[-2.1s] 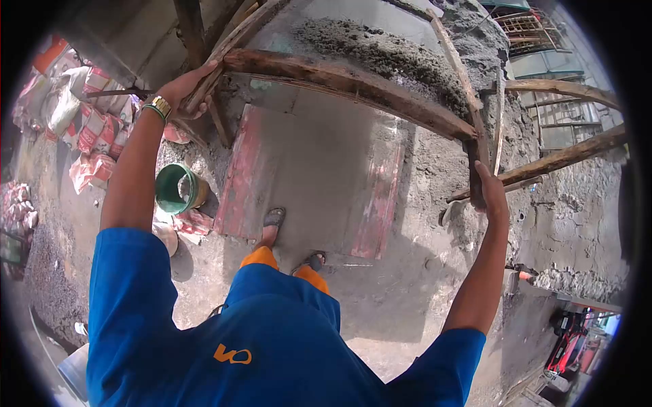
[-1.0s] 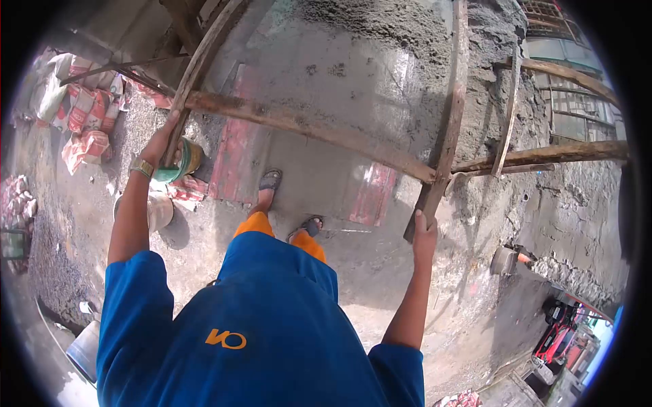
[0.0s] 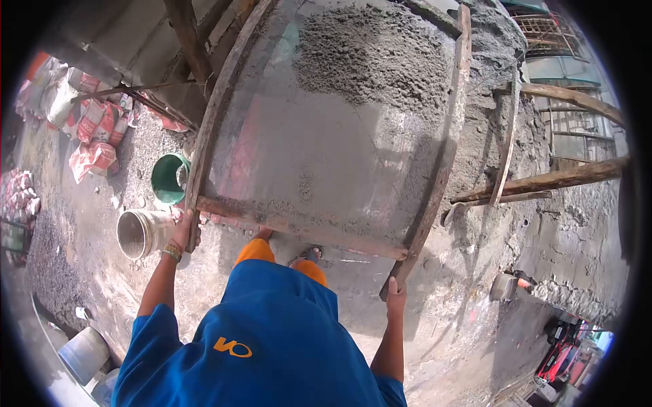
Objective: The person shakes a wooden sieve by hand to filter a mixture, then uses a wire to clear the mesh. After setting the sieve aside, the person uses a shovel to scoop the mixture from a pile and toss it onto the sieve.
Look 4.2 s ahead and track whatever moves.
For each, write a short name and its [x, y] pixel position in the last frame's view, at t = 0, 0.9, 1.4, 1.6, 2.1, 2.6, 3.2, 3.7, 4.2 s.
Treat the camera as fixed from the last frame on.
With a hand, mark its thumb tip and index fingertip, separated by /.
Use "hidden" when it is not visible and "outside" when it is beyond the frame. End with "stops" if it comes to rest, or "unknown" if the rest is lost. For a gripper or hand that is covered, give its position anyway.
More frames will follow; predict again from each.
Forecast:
wooden-framed mesh sieve: [331, 114] [334, 121] [373, 70] [361, 74] [335, 111] [343, 101] [364, 57] [332, 130] [369, 41]
left hand: [189, 206]/[198, 221] [181, 216]/[196, 222] [203, 78]/[205, 107] [191, 106]/[193, 133] [195, 190]/[204, 208] [191, 172]/[199, 190] [206, 79]/[207, 107] [183, 246]/[195, 255] [191, 47]/[194, 75]
right hand: [391, 276]/[391, 277] [391, 287]/[390, 286] [469, 186]/[468, 197] [448, 209]/[448, 215] [403, 250]/[401, 255] [408, 252]/[409, 255] [477, 186]/[475, 199] [378, 297]/[380, 294] [498, 165]/[495, 182]

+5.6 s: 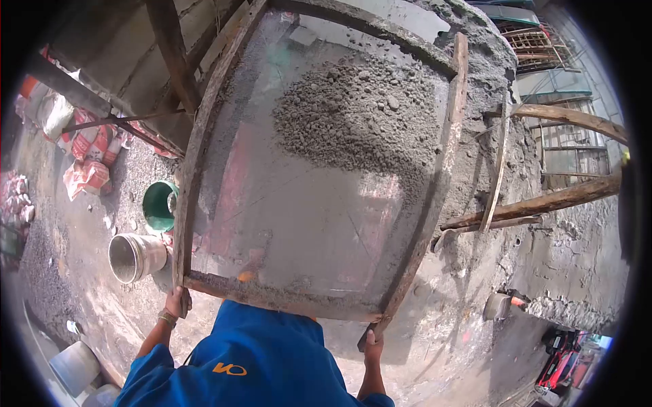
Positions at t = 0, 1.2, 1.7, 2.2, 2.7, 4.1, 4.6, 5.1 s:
wooden-framed mesh sieve: [321, 158] [340, 110] [321, 160] [345, 115] [313, 176] [406, 99] [324, 160] [369, 83]
left hand: [178, 282]/[187, 290] [196, 159]/[201, 184] [177, 248]/[191, 259] [181, 127]/[184, 157] [174, 282]/[187, 290] [194, 96]/[195, 125] [173, 280]/[187, 286] [189, 101]/[188, 137]
right hand: [370, 328]/[372, 326] [429, 244]/[430, 249] [378, 311]/[378, 310] [461, 221]/[457, 236] [368, 329]/[368, 328] [480, 204]/[476, 220] [368, 326]/[370, 324] [468, 217]/[464, 236]

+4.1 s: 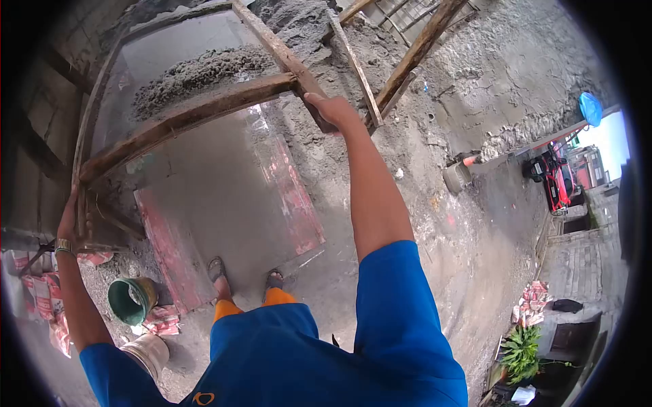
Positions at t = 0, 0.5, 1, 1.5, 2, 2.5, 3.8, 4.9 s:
wooden-framed mesh sieve: [183, 76] [198, 166] [156, 88] [192, 172] [148, 118] [191, 169] [143, 107] [156, 113]
left hand: [74, 182]/[86, 201] [158, 341]/[174, 340] [73, 186]/[87, 212] [156, 329]/[171, 333] [81, 216]/[94, 237] [154, 320]/[169, 325] [72, 200]/[86, 225] [89, 239]/[105, 257]
right hand: [307, 94]/[326, 110] [329, 265]/[332, 263] [307, 111]/[327, 129] [323, 260]/[326, 258] [311, 140]/[322, 149] [325, 252]/[327, 253] [308, 117]/[325, 131] [305, 172]/[315, 179]

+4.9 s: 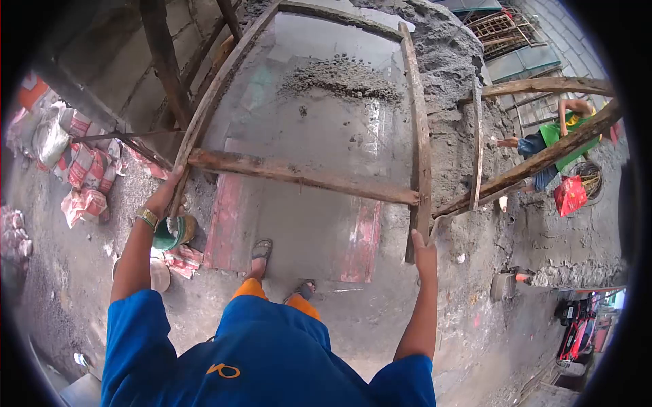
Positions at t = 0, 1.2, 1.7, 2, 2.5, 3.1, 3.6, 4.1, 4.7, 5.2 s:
wooden-framed mesh sieve: [321, 97] [307, 146] [322, 83] [320, 109] [325, 120] [320, 156] [374, 103] [311, 159] [335, 79] [306, 169]
left hand: [180, 163]/[185, 188] [185, 261]/[194, 273] [197, 134]/[203, 159] [188, 181]/[190, 192] [198, 197]/[191, 213] [178, 250]/[183, 254] [195, 124]/[208, 137] [187, 279]/[191, 284] [197, 115]/[188, 137] [182, 281]/[187, 285]
right hand: [414, 228]/[415, 237] [385, 296]/[381, 297] [429, 190]/[434, 205] [402, 239]/[401, 244] [402, 242]/[400, 249] [367, 310]/[369, 310] [446, 185]/[447, 201] [370, 315]/[372, 312] [442, 182]/[444, 203] [362, 322]/[364, 317]

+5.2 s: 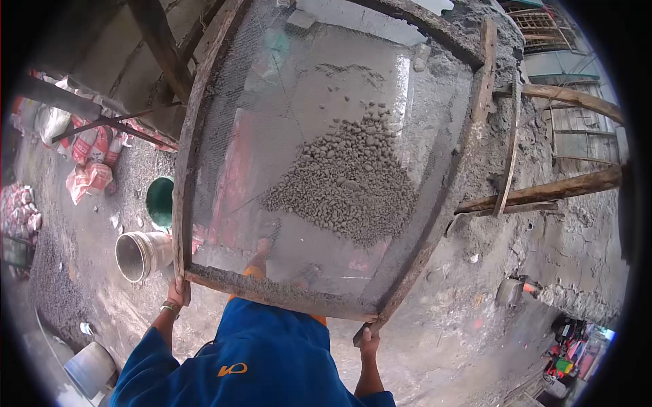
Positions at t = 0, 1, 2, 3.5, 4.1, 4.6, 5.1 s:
wooden-framed mesh sieve: [321, 153] [319, 159] [310, 172] [333, 145] [344, 100] hidden outside
left hand: [179, 273]/[186, 274] [175, 280]/[182, 283] [175, 288]/[184, 286] [195, 273]/[201, 280] [207, 234]/[214, 246] unknown
right hand: [364, 326]/[367, 320] [357, 333]/[360, 328] [360, 336]/[364, 330] [393, 307]/[393, 303] [411, 263]/[409, 262] unknown

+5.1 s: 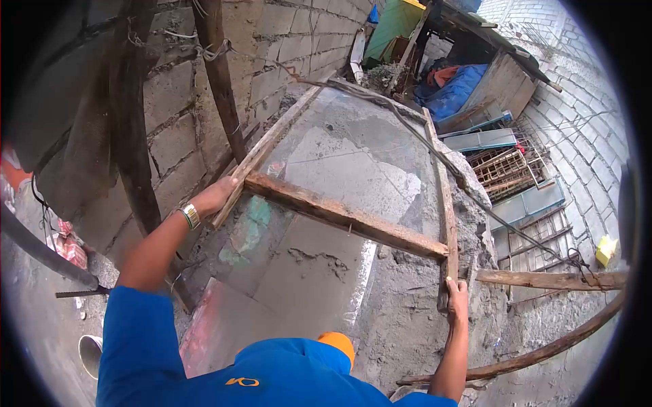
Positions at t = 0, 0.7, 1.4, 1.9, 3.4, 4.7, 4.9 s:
wooden-framed mesh sieve: [351, 163] [340, 303] [303, 398] [296, 334] [321, 351] [299, 314] [311, 322]
thin metal wire: [392, 105] [392, 105] [392, 105] [392, 105] [267, 74] [367, 404] outside
left hand: [236, 173]/[237, 176] [205, 357]/[203, 357] outside [176, 392]/[179, 394] [206, 392]/[206, 393] [184, 377]/[187, 376] [185, 370]/[187, 371]
right hand: [449, 275]/[449, 281] outside/[385, 406] [405, 382]/[427, 373] [291, 389]/[301, 378] [187, 111]/[210, 81] outside outside

